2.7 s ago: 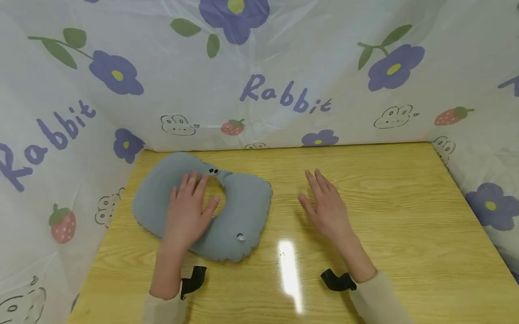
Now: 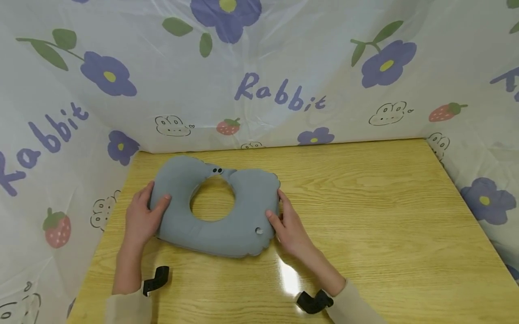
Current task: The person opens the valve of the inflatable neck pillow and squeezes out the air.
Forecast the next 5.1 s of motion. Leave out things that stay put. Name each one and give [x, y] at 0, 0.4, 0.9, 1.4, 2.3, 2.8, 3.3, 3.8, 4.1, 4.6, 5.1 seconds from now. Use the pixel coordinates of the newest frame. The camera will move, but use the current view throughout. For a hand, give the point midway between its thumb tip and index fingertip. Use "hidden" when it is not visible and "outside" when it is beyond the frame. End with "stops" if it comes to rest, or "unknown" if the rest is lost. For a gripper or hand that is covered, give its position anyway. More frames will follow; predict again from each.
gray inflatable neck pillow: [211, 228] [217, 225] [226, 222] [236, 221] [256, 218] [263, 216] [271, 213] [281, 212] [284, 211] stops
left hand: [155, 187] [161, 189] [168, 191] [178, 194] [200, 190] [208, 188] [216, 186] [226, 184] [230, 183] [226, 179] [241, 177]
right hand: [266, 198] [272, 193] [280, 187] [289, 184] [309, 181] [316, 179] [324, 177] [335, 176] [339, 175] [352, 175] [338, 191]

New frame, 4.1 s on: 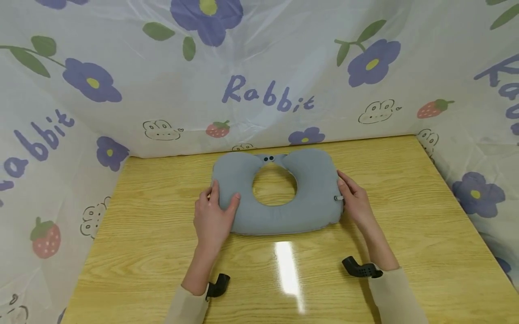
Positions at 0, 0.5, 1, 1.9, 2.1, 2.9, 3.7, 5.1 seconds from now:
left hand: [220, 187] [216, 183] [231, 180] [235, 186] [234, 186] [235, 188] [236, 161] [241, 166]
right hand: [330, 175] [341, 175] [328, 192] [328, 194] [328, 192] [332, 188] [309, 151] [290, 163]

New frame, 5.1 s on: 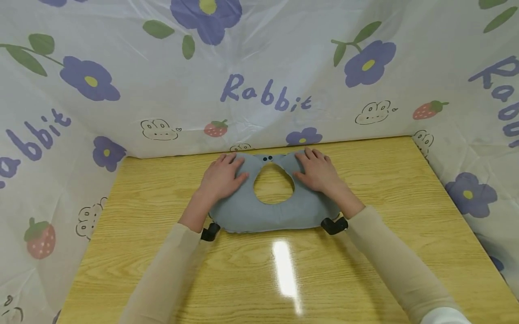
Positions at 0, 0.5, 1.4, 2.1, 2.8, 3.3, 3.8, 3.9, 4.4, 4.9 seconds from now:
left hand: [239, 166] [238, 163] [235, 170] [234, 175] [237, 179] [238, 185] [239, 187] [239, 187] [237, 187] [237, 197]
right hand: [288, 163] [292, 160] [292, 168] [295, 173] [299, 177] [295, 180] unknown

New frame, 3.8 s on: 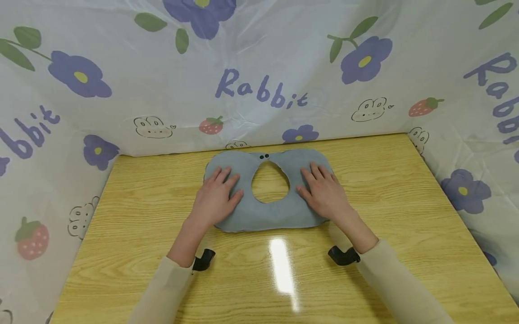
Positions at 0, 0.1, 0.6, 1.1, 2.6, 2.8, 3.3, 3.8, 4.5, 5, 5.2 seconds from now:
left hand: [234, 183] [234, 183] [232, 183] [232, 193] [234, 207] [233, 209] [232, 211] [233, 212] [249, 219] stops

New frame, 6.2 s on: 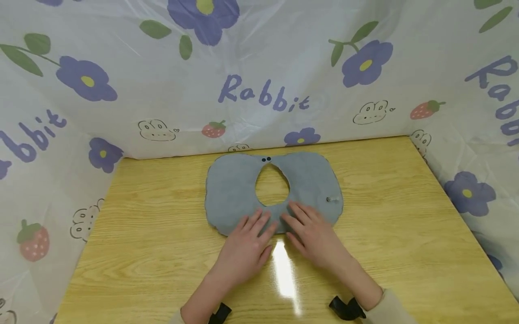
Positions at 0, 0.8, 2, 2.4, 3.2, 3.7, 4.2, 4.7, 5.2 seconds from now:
left hand: [267, 233] [267, 240] [246, 165] [245, 167] [242, 166] [239, 170] [239, 176] [238, 176] [240, 181]

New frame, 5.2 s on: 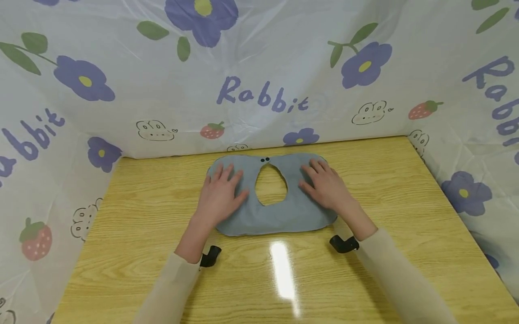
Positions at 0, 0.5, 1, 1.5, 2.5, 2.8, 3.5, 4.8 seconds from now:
left hand: [239, 180] [239, 186] [234, 182] [239, 192] [237, 194] [235, 192] [242, 204] [244, 216]
right hand: [293, 175] [294, 178] [294, 178] [296, 184] [295, 184] [296, 186] [298, 194] [299, 202]

